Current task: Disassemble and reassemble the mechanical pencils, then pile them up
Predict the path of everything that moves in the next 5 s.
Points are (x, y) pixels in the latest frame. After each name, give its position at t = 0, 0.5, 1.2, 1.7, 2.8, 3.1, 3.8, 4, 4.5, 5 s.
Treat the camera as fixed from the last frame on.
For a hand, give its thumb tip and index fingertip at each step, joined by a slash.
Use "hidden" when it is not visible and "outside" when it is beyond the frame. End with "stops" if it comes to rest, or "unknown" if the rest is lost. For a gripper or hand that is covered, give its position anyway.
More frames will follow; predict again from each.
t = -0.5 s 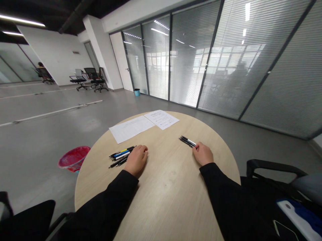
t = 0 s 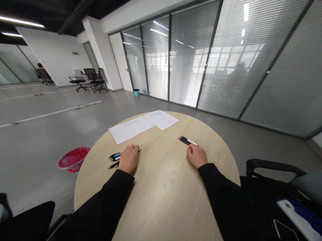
black mechanical pencil barrel: hidden hidden (149, 148) (161, 154) (165, 154) (166, 153) (166, 151) stops
left hand: (138, 152)/(139, 152) (138, 152)/(139, 152) (149, 151)/(150, 148) (161, 157)/(162, 156) (158, 157)/(156, 157) (157, 155)/(154, 156) (153, 152)/(151, 154) stops
right hand: (190, 149)/(189, 151) (180, 155)/(179, 157) (176, 158)/(174, 159) (165, 161)/(161, 154) (169, 157)/(169, 157) (171, 156)/(171, 156) (175, 153)/(173, 152) (176, 152)/(173, 152) (177, 151)/(175, 151) (178, 151)/(176, 151)

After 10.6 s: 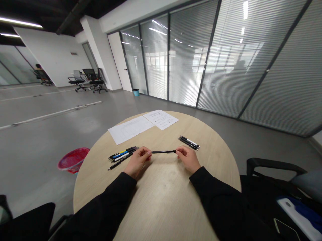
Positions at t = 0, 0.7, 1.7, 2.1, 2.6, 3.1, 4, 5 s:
black mechanical pencil barrel: (164, 151) (164, 151) (164, 151) (164, 152) (164, 151) (164, 151) (162, 157) (161, 164)
right hand: (177, 152)/(176, 151) (177, 152)/(176, 152) (177, 151)/(177, 153) (177, 151)/(177, 154) (177, 151)/(177, 155) (177, 151)/(177, 155) (169, 162)/(168, 164) (163, 170)/(163, 173)

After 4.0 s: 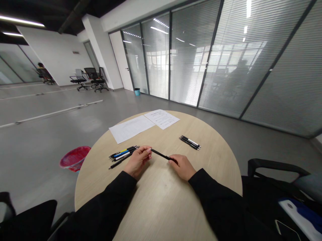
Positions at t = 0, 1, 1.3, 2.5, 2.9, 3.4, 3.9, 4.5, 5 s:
black mechanical pencil barrel: (163, 156) (162, 163) (161, 161) (162, 159) (162, 159) (164, 156) (167, 153) stops
left hand: (152, 150)/(151, 149) (157, 151)/(155, 155) (155, 150)/(150, 154) (152, 149)/(153, 148) (152, 149)/(152, 150) (152, 150)/(152, 154) (154, 152)/(154, 151) (154, 152)/(154, 154) (153, 150)/(153, 153)
right hand: (170, 161)/(169, 163) (164, 169)/(164, 172) (164, 167)/(165, 171) (165, 166)/(167, 171) (166, 165)/(167, 170) (170, 159)/(168, 161) (174, 155)/(172, 157) stops

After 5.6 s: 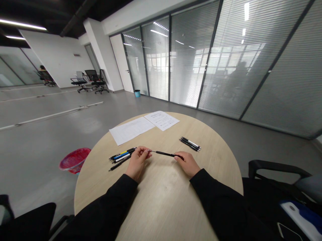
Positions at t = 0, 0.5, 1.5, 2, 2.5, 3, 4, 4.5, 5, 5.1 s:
thin inner pencil refill tube: hidden hidden hidden hidden (155, 149) (156, 148) (156, 149) (155, 156) (156, 155) (157, 153)
left hand: (149, 150)/(148, 151) (152, 152)/(150, 152) (155, 155)/(154, 156) (152, 151)/(151, 150) (154, 156)/(152, 158) (156, 165)/(159, 166) (157, 160)/(156, 158) (155, 156)/(156, 157) (154, 156)/(154, 157) (152, 155)/(153, 156)
right hand: (175, 157)/(172, 158) (175, 157)/(172, 158) (175, 157)/(173, 158) (175, 157)/(172, 158) (176, 155)/(173, 155) (177, 154)/(174, 154) (177, 155)/(174, 155) (175, 158)/(172, 159) (179, 153)/(176, 153) (182, 151)/(179, 150)

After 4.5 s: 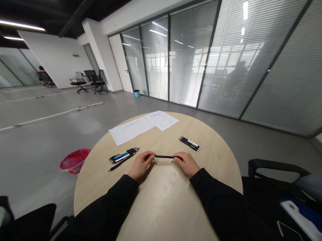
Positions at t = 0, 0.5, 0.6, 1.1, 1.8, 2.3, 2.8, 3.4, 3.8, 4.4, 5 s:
black mechanical pencil barrel: (168, 157) (170, 153) (172, 151) (170, 151) (169, 155) stops
thin inner pencil refill tube: (155, 156) (156, 155) (157, 153) (152, 149) (154, 151) (155, 152) (157, 154) (164, 158) (167, 158) (167, 161) (167, 161)
left hand: (155, 156)/(156, 157) (153, 156)/(154, 157) (152, 155)/(152, 156) (147, 152)/(147, 152) (149, 154)/(150, 154) (150, 154)/(150, 154) (153, 156)/(153, 157) (157, 158)/(157, 159) (152, 157)/(153, 156) (152, 159)/(152, 161) (152, 159)/(153, 160)
right hand: (174, 158)/(172, 159) (179, 153)/(176, 152) (181, 151)/(179, 150) (180, 153)/(175, 151) (182, 160)/(176, 157) (182, 161)/(175, 157) (180, 159)/(175, 153) (175, 160)/(174, 162) (179, 161)/(178, 163) (176, 166)/(177, 168) (176, 166)/(176, 168)

